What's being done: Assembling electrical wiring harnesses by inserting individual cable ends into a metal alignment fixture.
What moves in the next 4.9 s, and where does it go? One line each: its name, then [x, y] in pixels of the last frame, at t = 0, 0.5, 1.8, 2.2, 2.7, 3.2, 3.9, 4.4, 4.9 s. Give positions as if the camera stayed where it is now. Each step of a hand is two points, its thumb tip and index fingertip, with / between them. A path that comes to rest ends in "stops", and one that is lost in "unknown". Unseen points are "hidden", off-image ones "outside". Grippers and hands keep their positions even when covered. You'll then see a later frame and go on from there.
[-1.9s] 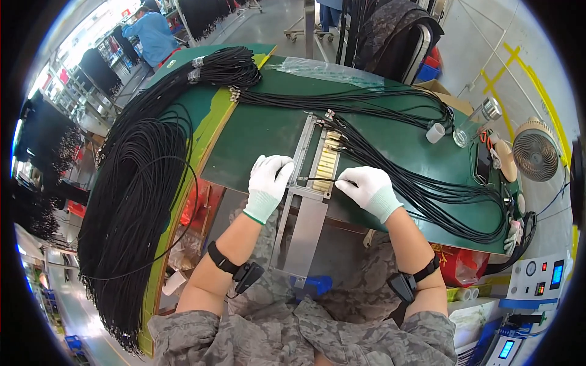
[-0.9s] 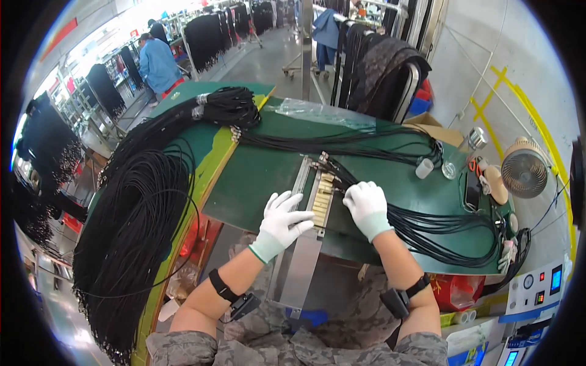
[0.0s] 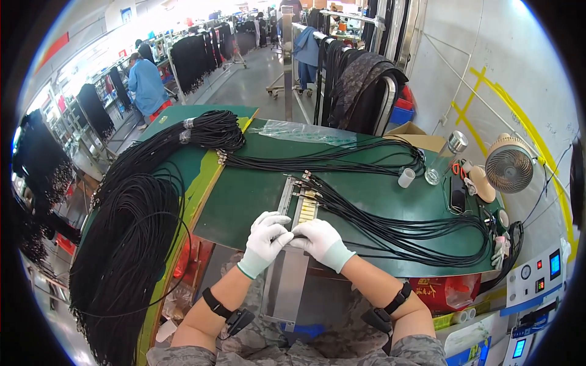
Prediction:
black cable with metal connector: [297, 236] [303, 230] [308, 237] [302, 235] stops
black cable with metal connector: hidden hidden [325, 206] [326, 204] [303, 224] [307, 237] [303, 232] [297, 228] [304, 226]
left hand: [290, 236]/[285, 235] [272, 218]/[271, 220] [299, 242]/[302, 232] [293, 235]/[295, 228] [287, 219]/[286, 221] [299, 237]/[293, 237] [293, 231]/[291, 234] [291, 229]/[289, 233] [274, 216]/[273, 220]
right hand: [292, 242]/[296, 236] [319, 230]/[322, 229] [331, 211]/[335, 206] [333, 213]/[337, 208] [309, 229]/[315, 221] [300, 246]/[302, 237] [299, 241]/[302, 233] [296, 237]/[298, 234] [315, 229]/[317, 226]

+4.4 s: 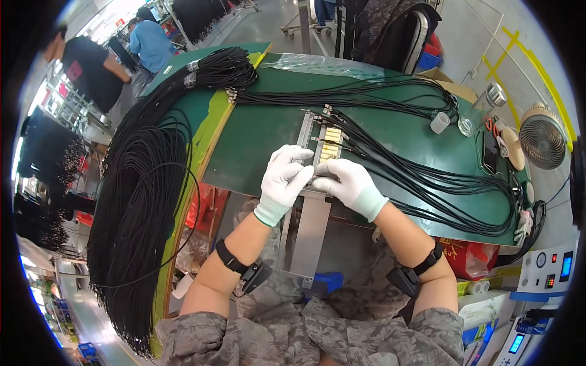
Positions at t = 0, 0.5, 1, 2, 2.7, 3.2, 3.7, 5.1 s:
black cable with metal connector: hidden hidden hidden [320, 164] [329, 163] [333, 170] hidden hidden
left hand: [309, 172]/[307, 177] [290, 158]/[289, 162] [286, 159]/[288, 157] [316, 172]/[307, 170] [290, 154]/[289, 152] [316, 167]/[317, 156] [323, 159]/[318, 153] [324, 158]/[327, 145]
right hand: [315, 182]/[317, 178] [337, 173]/[339, 169] [344, 171]/[348, 171] [319, 179]/[320, 166] [348, 166]/[353, 166] [344, 173]/[348, 171] [361, 151]/[363, 148] [381, 157]/[376, 151]

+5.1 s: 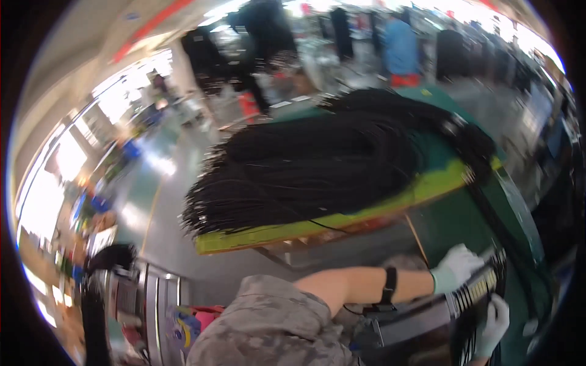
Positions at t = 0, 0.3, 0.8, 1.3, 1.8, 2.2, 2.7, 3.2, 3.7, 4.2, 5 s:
black cable with metal connector: [487, 293] [476, 277] [472, 283] [473, 288] hidden hidden hidden hidden hidden [468, 288] [468, 288]
black cable with metal connector: hidden hidden hidden [486, 280] [484, 283] [487, 287] [477, 280] [475, 280] [472, 276] [471, 279] [472, 282]
left hand: [467, 273]/[477, 267] [455, 250]/[464, 244] [455, 257]/[464, 253] [457, 287]/[465, 279] [459, 289]/[467, 283] [466, 289]/[469, 284] [473, 278]/[470, 274] [470, 279]/[468, 274] [462, 253]/[459, 251] [460, 253]/[461, 252] [462, 282]/[470, 273]
right hand: [492, 307]/[494, 300] [475, 292]/[478, 287] [469, 293]/[471, 288] [489, 286]/[493, 283] [483, 288]/[488, 285] [486, 292]/[490, 287] [478, 281]/[481, 279] [478, 286]/[482, 278] [480, 286]/[482, 283] [479, 289]/[480, 287] [474, 288]/[478, 286]

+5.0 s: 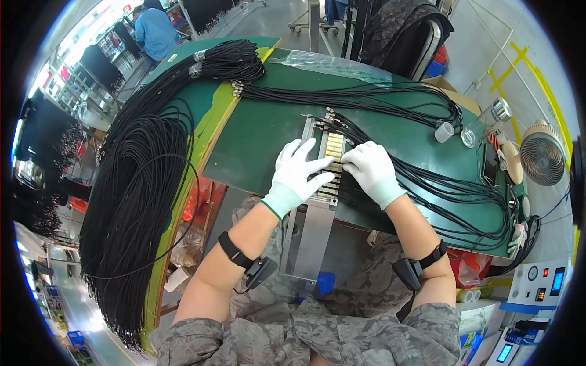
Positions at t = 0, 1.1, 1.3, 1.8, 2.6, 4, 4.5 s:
black cable with metal connector: [337, 162] hidden hidden hidden [333, 177] stops
left hand: [326, 172]/[327, 157] [332, 170]/[327, 165] [330, 171]/[325, 168] [301, 151]/[299, 150] [310, 158]/[313, 153] [329, 153]/[324, 149] [334, 154]/[326, 152]
right hand: [346, 164]/[348, 159] [348, 168]/[349, 164] [343, 176]/[344, 168] [351, 163]/[356, 161] [354, 167]/[358, 169] [372, 158]/[373, 156] [369, 154]/[369, 152]

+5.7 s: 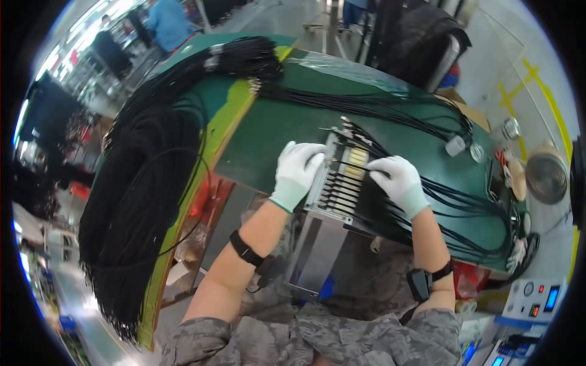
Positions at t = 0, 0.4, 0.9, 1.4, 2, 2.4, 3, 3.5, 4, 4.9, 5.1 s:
black cable with metal connector: [356, 166] [355, 177] [357, 175] [351, 176] stops
black cable with metal connector: hidden hidden hidden [373, 158] [348, 172] [351, 174] [357, 165] [356, 172] [355, 176] [353, 172] [352, 172]
black cable with metal connector: hidden hidden hidden hidden hidden hidden hidden hidden [370, 152] [352, 167] [356, 161]
left hand: [321, 156]/[322, 150] [318, 159]/[321, 156] [344, 185]/[347, 171] [336, 167]/[333, 161] [340, 171]/[338, 167] [336, 168]/[334, 166] [316, 149]/[317, 148] [329, 159]/[330, 155] [345, 175]/[347, 165] [344, 165]/[340, 160] [326, 153]/[322, 151]
right hand: [375, 173]/[373, 166] [376, 182]/[373, 180] [370, 172]/[370, 167] [380, 166]/[383, 163] [348, 181]/[351, 174] [359, 179]/[361, 174] [375, 171]/[379, 169] [372, 178]/[375, 177] [378, 158]/[384, 156] [358, 171]/[359, 165] [369, 171]/[370, 167]

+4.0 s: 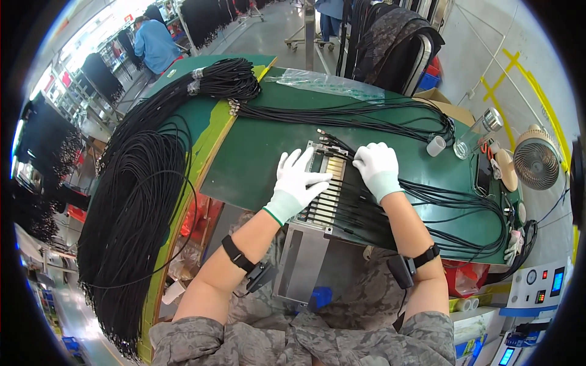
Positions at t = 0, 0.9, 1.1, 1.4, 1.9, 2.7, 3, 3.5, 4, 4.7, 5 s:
black cable with metal connector: [349, 156] [330, 173] [333, 167] [336, 169] [335, 173] [330, 172] [330, 172] [330, 172] [330, 172] [330, 172] hidden
black cable with metal connector: hidden hidden hidden hidden hidden [348, 159] [317, 161] [320, 167] [332, 164] [336, 168] [336, 166]
left hand: [324, 182]/[326, 172] [321, 171]/[317, 167] [303, 161]/[299, 161] [302, 160]/[299, 159] [301, 161]/[301, 158] [314, 163]/[309, 160] [312, 164]/[311, 162] [313, 165]/[310, 164] [301, 156]/[297, 155] [306, 159]/[308, 155] [329, 179]/[328, 165]
right hand: [357, 162]/[363, 159] [335, 177]/[335, 170] [346, 175]/[348, 171] [353, 173]/[354, 171] [354, 174]/[356, 174] [352, 170]/[356, 165] [324, 175]/[325, 164] [322, 174]/[323, 169] [345, 167]/[349, 167] [351, 168]/[356, 169] [346, 165]/[351, 161]

